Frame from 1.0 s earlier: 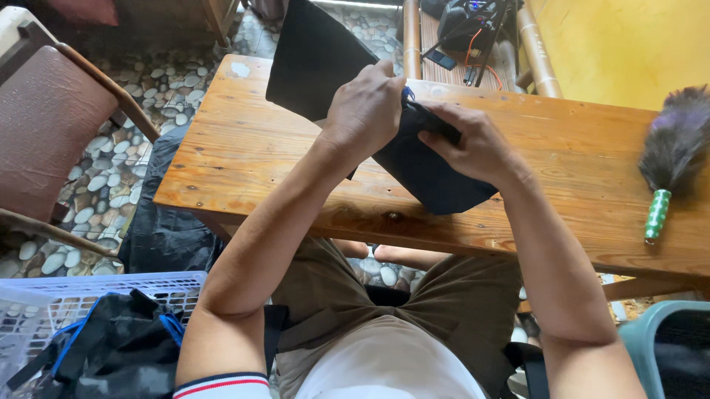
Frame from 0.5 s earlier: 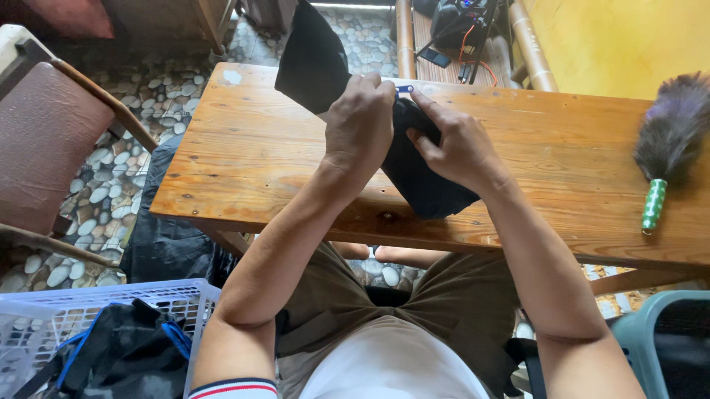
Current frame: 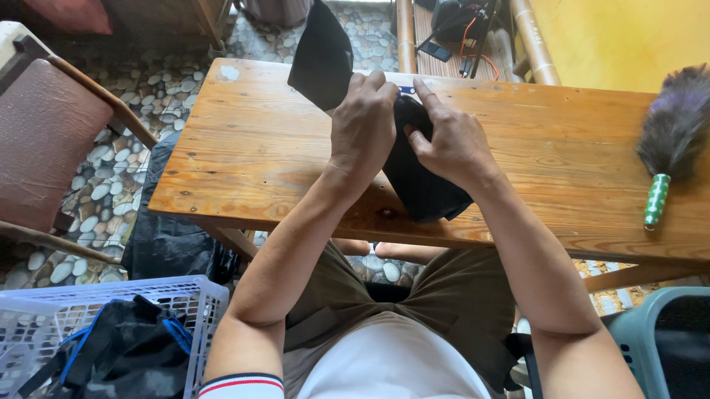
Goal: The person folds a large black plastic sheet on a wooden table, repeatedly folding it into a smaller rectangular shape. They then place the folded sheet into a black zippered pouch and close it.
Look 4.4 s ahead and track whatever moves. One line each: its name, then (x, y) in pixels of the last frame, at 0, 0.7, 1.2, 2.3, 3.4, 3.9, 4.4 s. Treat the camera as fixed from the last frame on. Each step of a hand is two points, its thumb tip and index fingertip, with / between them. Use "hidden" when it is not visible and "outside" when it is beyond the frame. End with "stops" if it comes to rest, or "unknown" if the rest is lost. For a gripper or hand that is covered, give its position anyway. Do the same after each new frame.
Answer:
black pouch with blue zipper: (335, 75) (329, 87) (335, 76) (363, 82) (344, 141) (339, 141) (336, 141)
folded black plastic sheet: (422, 171) (426, 171) (428, 169) (437, 171) (439, 189) stops
left hand: (379, 100)/(389, 104) (392, 103)/(401, 93) (401, 108)/(411, 93) (383, 138)/(380, 120) (392, 167)/(384, 138) (388, 151)/(390, 136) (387, 154)/(376, 139)
right hand: (410, 131)/(415, 77) (414, 130)/(399, 99) (420, 125)/(413, 96) (441, 127)/(444, 85) (421, 158)/(420, 141) (414, 158)/(406, 140) (413, 159)/(405, 138)

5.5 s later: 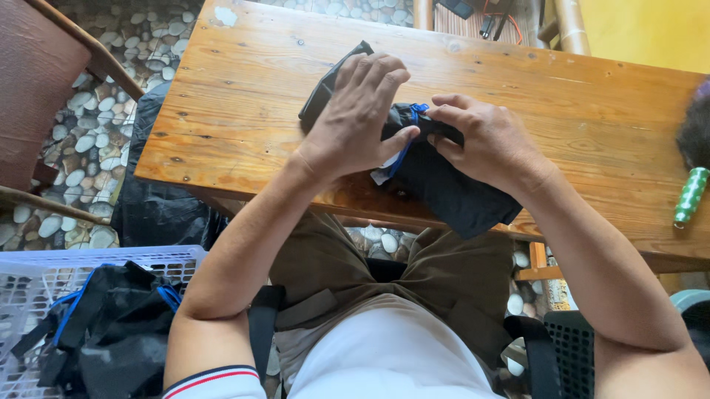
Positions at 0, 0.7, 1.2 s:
black pouch with blue zipper: (357, 106) (357, 101) (377, 59)
folded black plastic sheet: (450, 183) (454, 183) (457, 166)
left hand: (419, 131)/(409, 77) (430, 130)/(424, 108) (436, 118)/(388, 63)
right hand: (432, 137)/(426, 113) (431, 139)/(436, 113) (447, 116)/(452, 96)

